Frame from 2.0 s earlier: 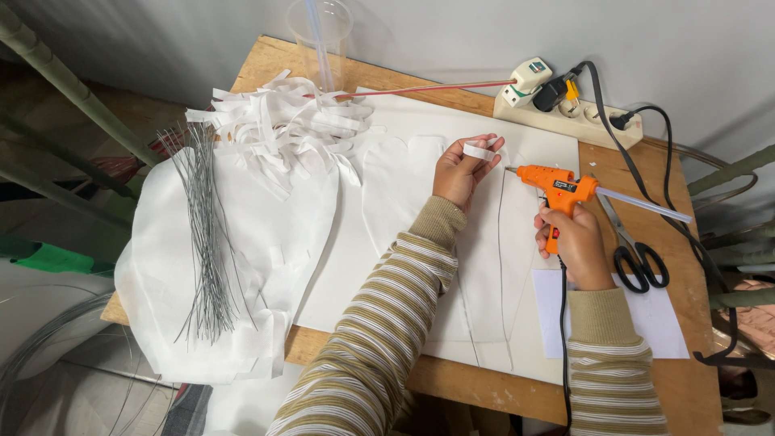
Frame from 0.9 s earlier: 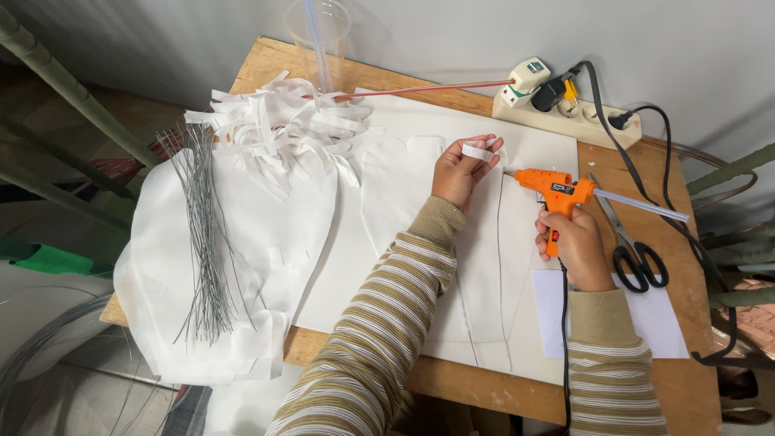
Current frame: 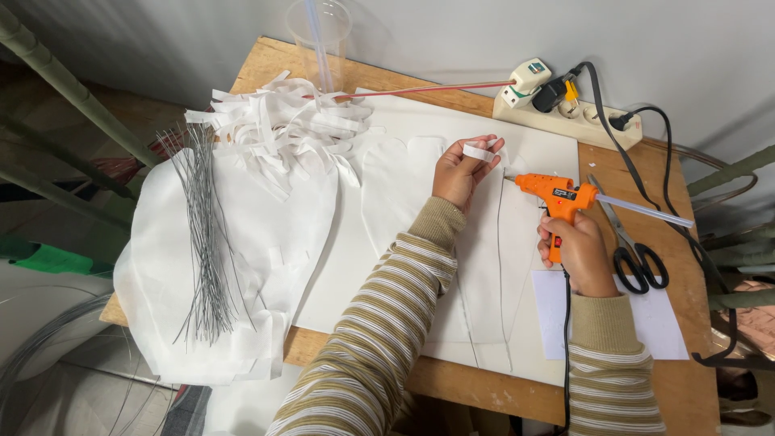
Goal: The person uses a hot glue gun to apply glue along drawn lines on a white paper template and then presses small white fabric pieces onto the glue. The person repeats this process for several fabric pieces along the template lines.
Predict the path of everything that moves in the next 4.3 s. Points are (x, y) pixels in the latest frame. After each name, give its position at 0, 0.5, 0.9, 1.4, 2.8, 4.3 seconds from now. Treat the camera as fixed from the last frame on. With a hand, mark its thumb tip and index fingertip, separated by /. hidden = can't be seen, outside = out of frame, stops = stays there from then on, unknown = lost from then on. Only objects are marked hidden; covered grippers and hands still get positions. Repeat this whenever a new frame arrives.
orange hot glue gun: (561, 199) (560, 198) (559, 200) (561, 202) (560, 204) (632, 324)
white fabric strip: (480, 153) (480, 154) (479, 153) (479, 152) (479, 153) (495, 171)
left hand: (487, 143)/(489, 139) (485, 143)/(488, 139) (486, 143)/(488, 138) (486, 142)/(488, 138) (486, 141)/(488, 137) (511, 162)/(514, 160)
right hand: (543, 220)/(541, 225) (542, 218)/(539, 224) (541, 221)/(538, 226) (543, 225)/(541, 229) (543, 227)/(542, 228) (636, 322)/(653, 393)

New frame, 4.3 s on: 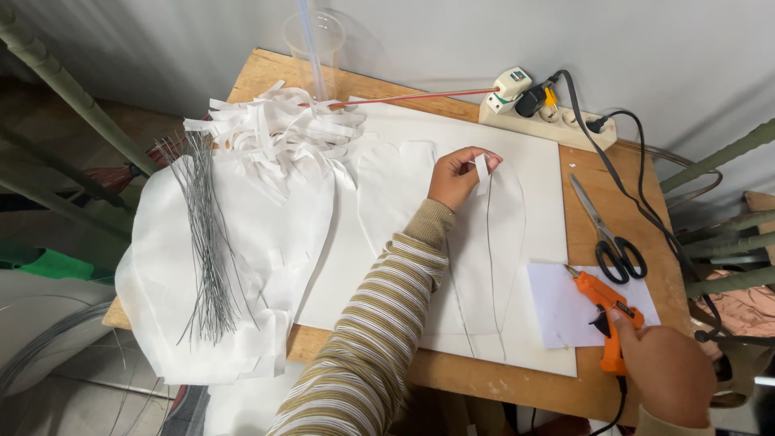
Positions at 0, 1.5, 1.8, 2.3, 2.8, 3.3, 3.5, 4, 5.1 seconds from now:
orange hot glue gun: (613, 310) (603, 295) stops
white fabric strip: (482, 172) (487, 228) (482, 231) (487, 219) (487, 216) (486, 224) stops
left hand: (497, 162)/(499, 161) (474, 175)/(488, 166) (484, 178)/(487, 166) (485, 193)/(488, 166) (486, 193)/(487, 165) (488, 199)/(489, 166) stops
right hand: (617, 308)/(635, 374) (498, 221)/(485, 206) (491, 227)/(482, 218) (523, 203)/(500, 187) (509, 196)/(491, 192) (523, 196)/(496, 181) (521, 190)/(502, 168) (515, 185)/(500, 172) (515, 186)/(492, 173)

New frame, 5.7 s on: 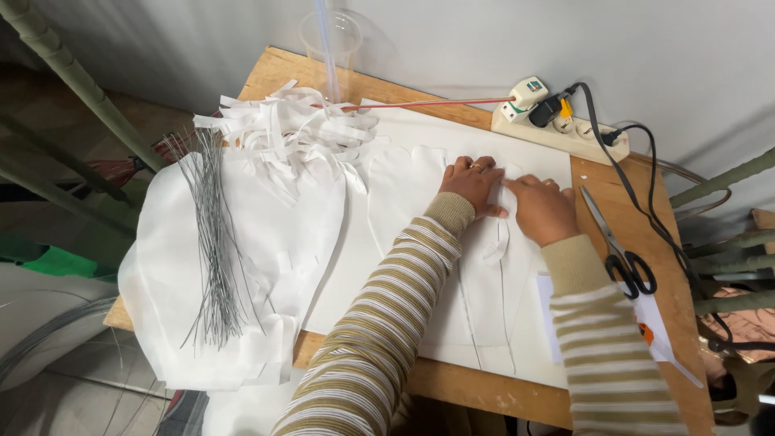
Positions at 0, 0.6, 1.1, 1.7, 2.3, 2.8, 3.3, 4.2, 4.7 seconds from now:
orange hot glue gun: (645, 333) (645, 333) (645, 333) (645, 333) (651, 348) (670, 313) (618, 243) (579, 225) (577, 224)
white fabric strip: (500, 235) (500, 235) (500, 235) (500, 235) (505, 257) (503, 185) (486, 173) (478, 170) (479, 170)
left hand: (503, 213)/(501, 174) (503, 218)/(502, 171) (505, 224)/(501, 173) (486, 188)/(505, 166) (498, 246)/(509, 253) (494, 176)/(501, 172) (480, 171)/(484, 164) (474, 161)/(475, 161) (474, 162)/(475, 161)
right hand: (531, 200)/(506, 184) (535, 211)/(504, 201) (512, 211)/(500, 202) (586, 311)/(574, 312) (617, 354)/(618, 360) (624, 336)/(617, 300) (571, 262)/(565, 243) (555, 230)/(547, 228) (556, 228)/(549, 225)

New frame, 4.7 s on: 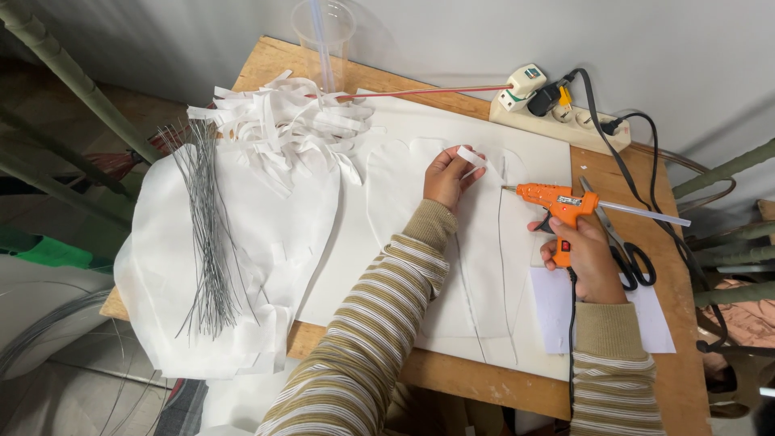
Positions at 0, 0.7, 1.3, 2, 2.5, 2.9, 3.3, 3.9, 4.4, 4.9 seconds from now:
right hand: (552, 216)/(546, 214) (552, 216)/(543, 220) (551, 215)/(540, 221) (550, 216)/(542, 223) (551, 220)/(543, 226) stops

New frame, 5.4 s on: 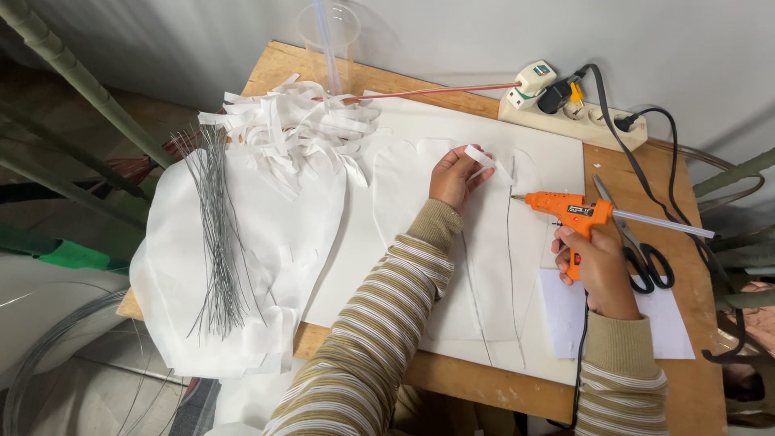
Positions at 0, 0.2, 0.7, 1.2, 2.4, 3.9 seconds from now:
orange hot glue gun: (576, 216) (577, 216) (576, 217) (577, 215) (586, 224) (652, 326)
white fabric strip: (482, 159) (481, 158) (482, 157) (482, 158) (482, 159) (523, 217)
left hand: (479, 151)/(481, 149) (478, 151)/(479, 150) (478, 151)/(480, 148) (480, 151)/(482, 148) (479, 152)/(481, 151) (523, 210)/(531, 202)
right hand: (563, 228)/(555, 236) (563, 230)/(556, 238) (561, 232)/(555, 239) (562, 228)/(556, 237) (574, 237)/(567, 217) (520, 222)/(522, 199)

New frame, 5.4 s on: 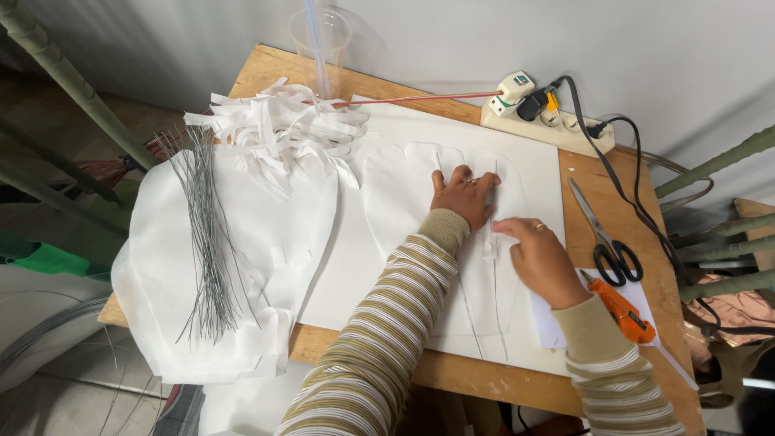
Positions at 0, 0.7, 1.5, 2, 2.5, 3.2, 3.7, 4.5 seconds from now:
orange hot glue gun: (627, 316) (627, 316) (627, 316) (627, 316) (627, 316) (627, 316) (640, 319) (658, 324)
white fabric strip: (489, 237) (492, 237) (491, 243) (491, 243) (491, 243) (491, 243) (491, 243) (488, 196)
left hand: (489, 208)/(492, 189) (492, 207)/(491, 182) (498, 221)/(494, 181) (495, 227)/(495, 183) (495, 226)/(498, 178) (495, 226)/(495, 171) (489, 227)/(509, 220) (473, 192)/(496, 184)
right hand: (519, 249)/(494, 226) (514, 221)/(494, 207) (520, 217)/(504, 197) (532, 230)/(516, 202) (522, 222)/(506, 202) (516, 218)/(501, 199) (571, 287)/(563, 275) (638, 352)/(636, 358)

